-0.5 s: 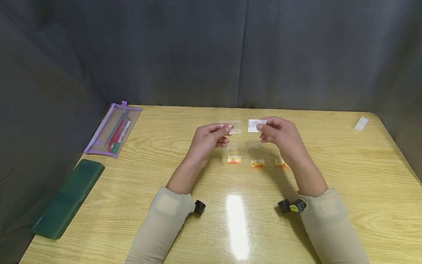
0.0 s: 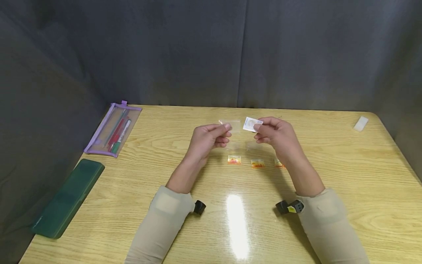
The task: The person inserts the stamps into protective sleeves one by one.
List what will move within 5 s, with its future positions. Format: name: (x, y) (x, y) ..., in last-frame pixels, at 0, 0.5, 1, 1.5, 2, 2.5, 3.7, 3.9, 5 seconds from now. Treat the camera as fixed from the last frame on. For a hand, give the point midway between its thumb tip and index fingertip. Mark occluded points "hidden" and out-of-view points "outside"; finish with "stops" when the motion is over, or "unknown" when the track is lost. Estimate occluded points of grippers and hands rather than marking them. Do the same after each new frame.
white stamp: (253, 125) (251, 125) (250, 124) (247, 129) (247, 130) (246, 132) (246, 131) (246, 131) (247, 127)
right hand: (253, 126) (252, 126) (251, 126) (249, 130) (248, 131) (247, 133) (247, 132) (247, 132) (248, 129)

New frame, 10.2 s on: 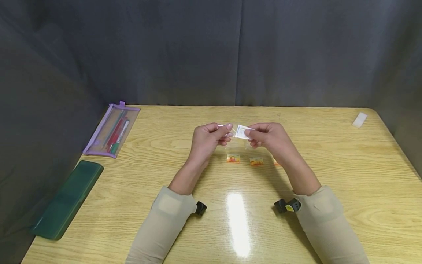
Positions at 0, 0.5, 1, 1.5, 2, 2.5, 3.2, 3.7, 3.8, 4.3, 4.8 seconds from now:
clear plastic sleeve: (228, 131) (227, 130) (228, 131) (230, 132) (233, 131) (238, 133) (238, 131) (238, 132) (238, 132) (238, 136) (238, 136)

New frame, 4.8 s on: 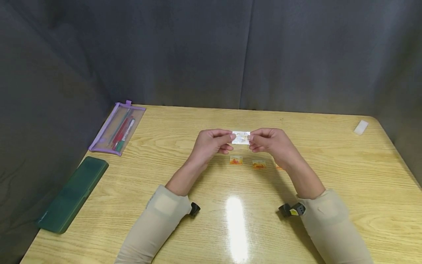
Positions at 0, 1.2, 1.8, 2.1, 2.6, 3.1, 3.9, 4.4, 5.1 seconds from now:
white stamp: (241, 138) (232, 133) (217, 138) (214, 139) (209, 141) (209, 143) hidden hidden hidden
clear plastic sleeve: (241, 138) (232, 133) (217, 138) (214, 139) (209, 141) (209, 143) hidden hidden hidden
left hand: (234, 135) (224, 132) (211, 135) (208, 136) (204, 138) (201, 133) (222, 134) (232, 140) (232, 145)
right hand: (247, 138) (239, 133) (224, 133) (222, 135) (218, 136) (231, 131) (248, 142) (242, 152) (239, 158)

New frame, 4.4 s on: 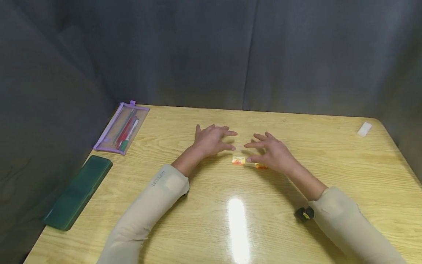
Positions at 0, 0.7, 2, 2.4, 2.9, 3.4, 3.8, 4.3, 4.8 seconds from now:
orange and yellow stamp: (239, 161) (239, 161) (244, 147) (255, 137) (263, 135) stops
clear plastic sleeve: (239, 147) (238, 148) (232, 138) (234, 133) (240, 131) (238, 133) stops
left hand: (234, 141) (234, 146) (232, 138) (232, 135) (237, 135) (235, 138) (233, 138) (233, 134) (232, 132)
right hand: (244, 153) (241, 159) (249, 148) (256, 140) (264, 134) stops

